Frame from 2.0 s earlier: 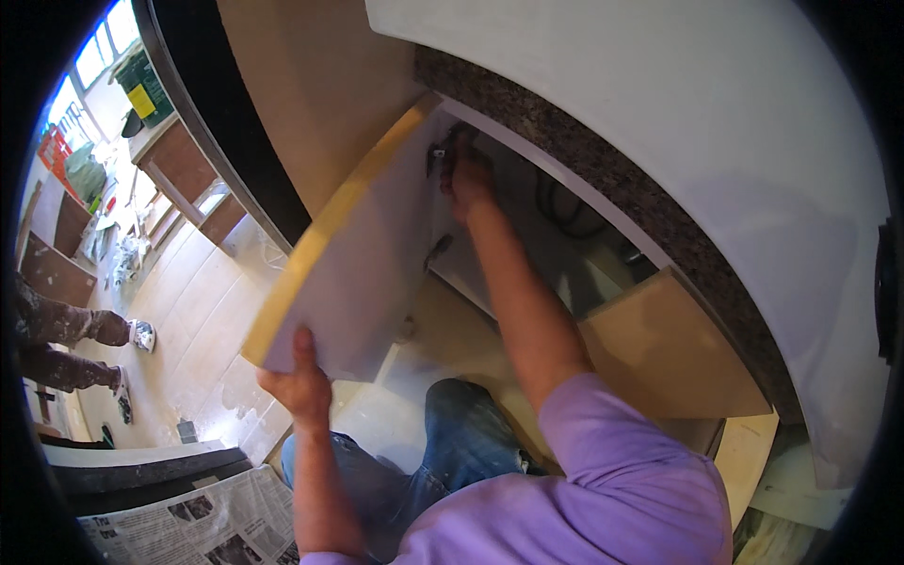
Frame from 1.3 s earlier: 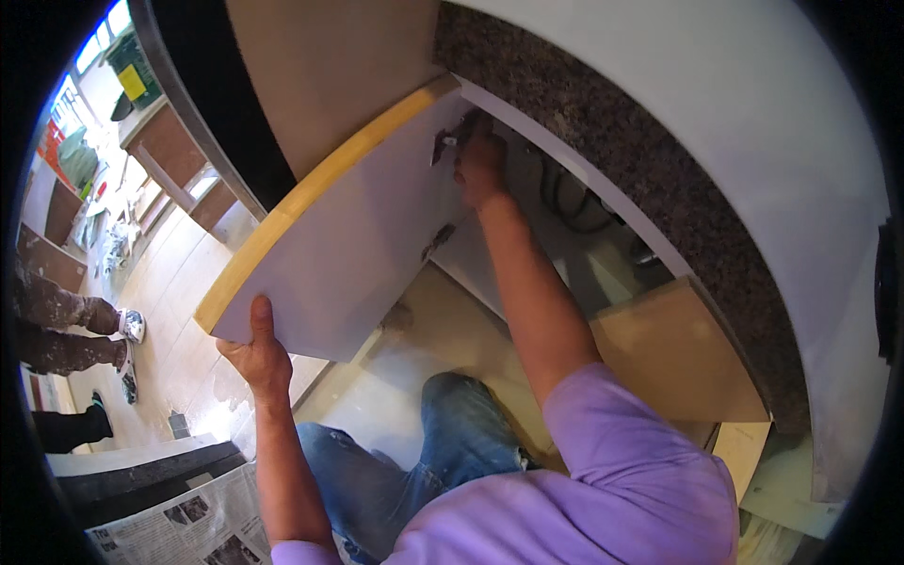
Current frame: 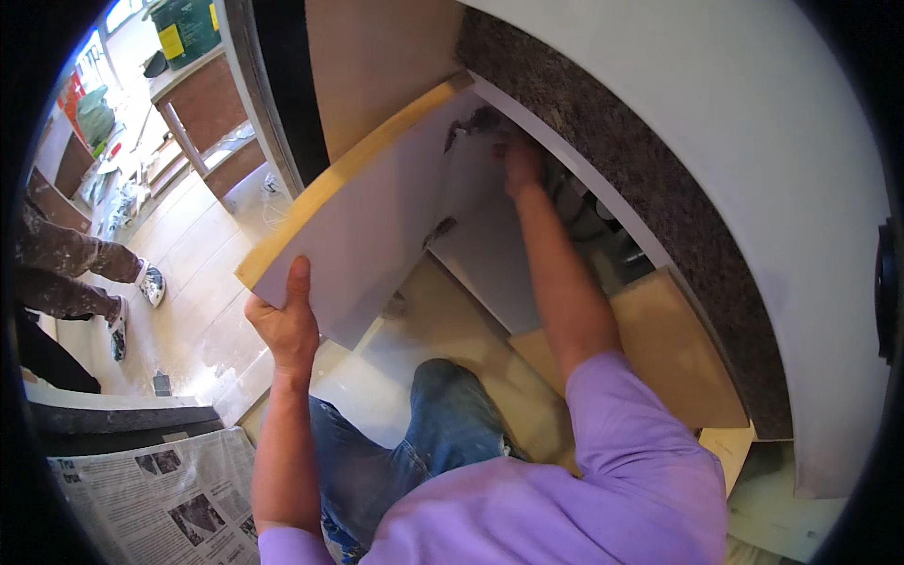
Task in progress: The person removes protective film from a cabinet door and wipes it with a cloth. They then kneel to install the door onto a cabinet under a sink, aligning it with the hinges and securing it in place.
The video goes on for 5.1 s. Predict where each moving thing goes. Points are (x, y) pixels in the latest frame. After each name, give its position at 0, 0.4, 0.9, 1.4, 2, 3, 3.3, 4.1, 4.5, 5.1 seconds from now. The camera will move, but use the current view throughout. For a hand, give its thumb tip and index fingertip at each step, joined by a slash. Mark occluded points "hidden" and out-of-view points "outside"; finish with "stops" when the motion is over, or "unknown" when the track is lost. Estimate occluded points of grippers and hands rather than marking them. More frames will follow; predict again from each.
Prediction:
left hand: (300, 259)/(298, 253) (296, 258)/(296, 251) (299, 265)/(298, 259) (293, 264)/(293, 254) (297, 268)/(298, 258) (282, 268)/(281, 258) (281, 271)/(279, 260) (286, 262)/(288, 254) stops
right hand: (515, 117)/(508, 116) (499, 117)/(496, 115) (504, 117)/(500, 114) (492, 119)/(488, 113) (493, 129)/(489, 124) (488, 132)/(478, 135) (500, 135)/(490, 135) (497, 131)/(488, 133) (477, 119)/(509, 116) (496, 126)/(475, 138)

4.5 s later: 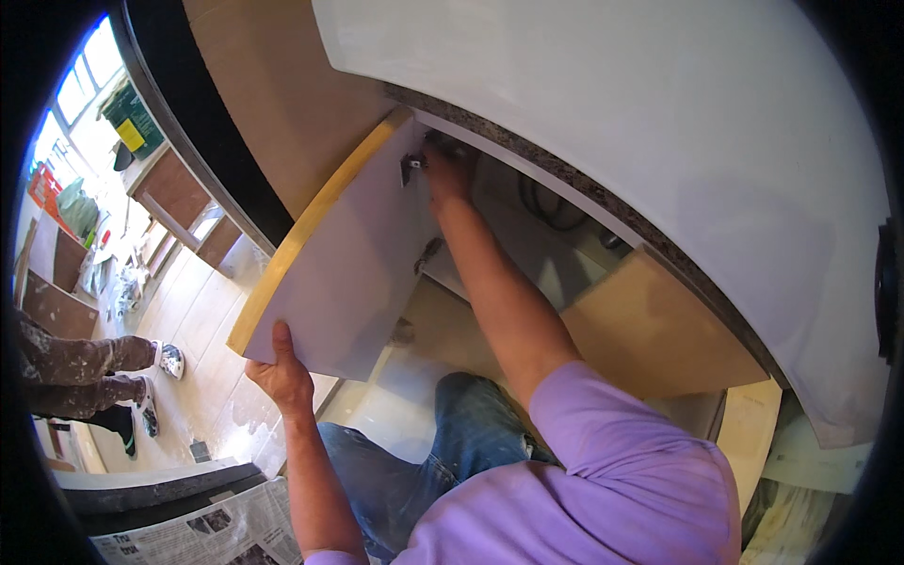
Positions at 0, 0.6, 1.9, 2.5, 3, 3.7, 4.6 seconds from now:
light wood cabinet door with white inner face: (342, 261) (344, 260) (348, 261) (353, 261) (345, 260) (345, 258) (328, 250)
left hand: (279, 322)/(282, 315) (277, 325)/(278, 315) (280, 326)/(281, 315) (291, 331)/(291, 318) (284, 327)/(284, 315) (306, 340)/(297, 326) (285, 334)/(271, 323)
right hand: (426, 141)/(458, 129) (445, 144)/(429, 160) (443, 135)/(436, 143) (453, 130)/(440, 140) (444, 140)/(431, 154) (446, 132)/(430, 144) (439, 110)/(429, 114)

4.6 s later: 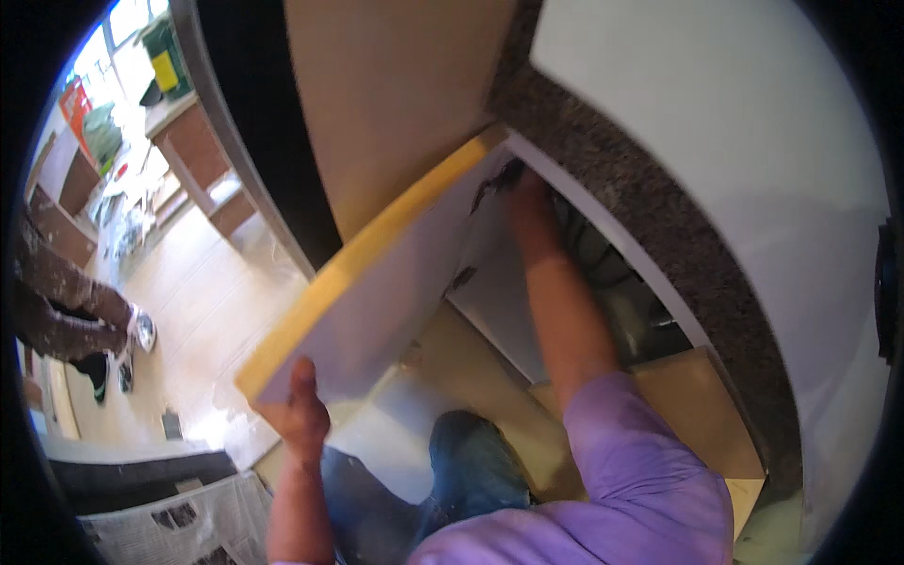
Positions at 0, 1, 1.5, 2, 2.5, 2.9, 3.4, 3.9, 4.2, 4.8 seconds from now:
light wood cabinet door with white inner face: (384, 280) (374, 266) (380, 285) (484, 316) (531, 330) (588, 356) stops
light wood cabinet door: (678, 417) (678, 417) (678, 417) (678, 417) (678, 417) (678, 417) (678, 417) (678, 417) (678, 417) (672, 436)
left hand: (304, 358)/(288, 335) (274, 325)/(256, 306) (309, 349)/(305, 332) (488, 433)/(460, 369) (534, 421)/(517, 359) (532, 496)/(518, 448) (474, 489)/(450, 451) (454, 457)/(435, 419) (436, 420)/(421, 385) (420, 394)/(408, 365)
right hand: (518, 134)/(505, 134) (523, 126)/(515, 125) (529, 139)/(521, 136) (525, 189)/(518, 182) (547, 407)/(543, 400) (536, 434)/(535, 427) (525, 436)/(525, 429) (680, 429)/(681, 419) (716, 441)/(723, 428) (715, 425)/(734, 408)

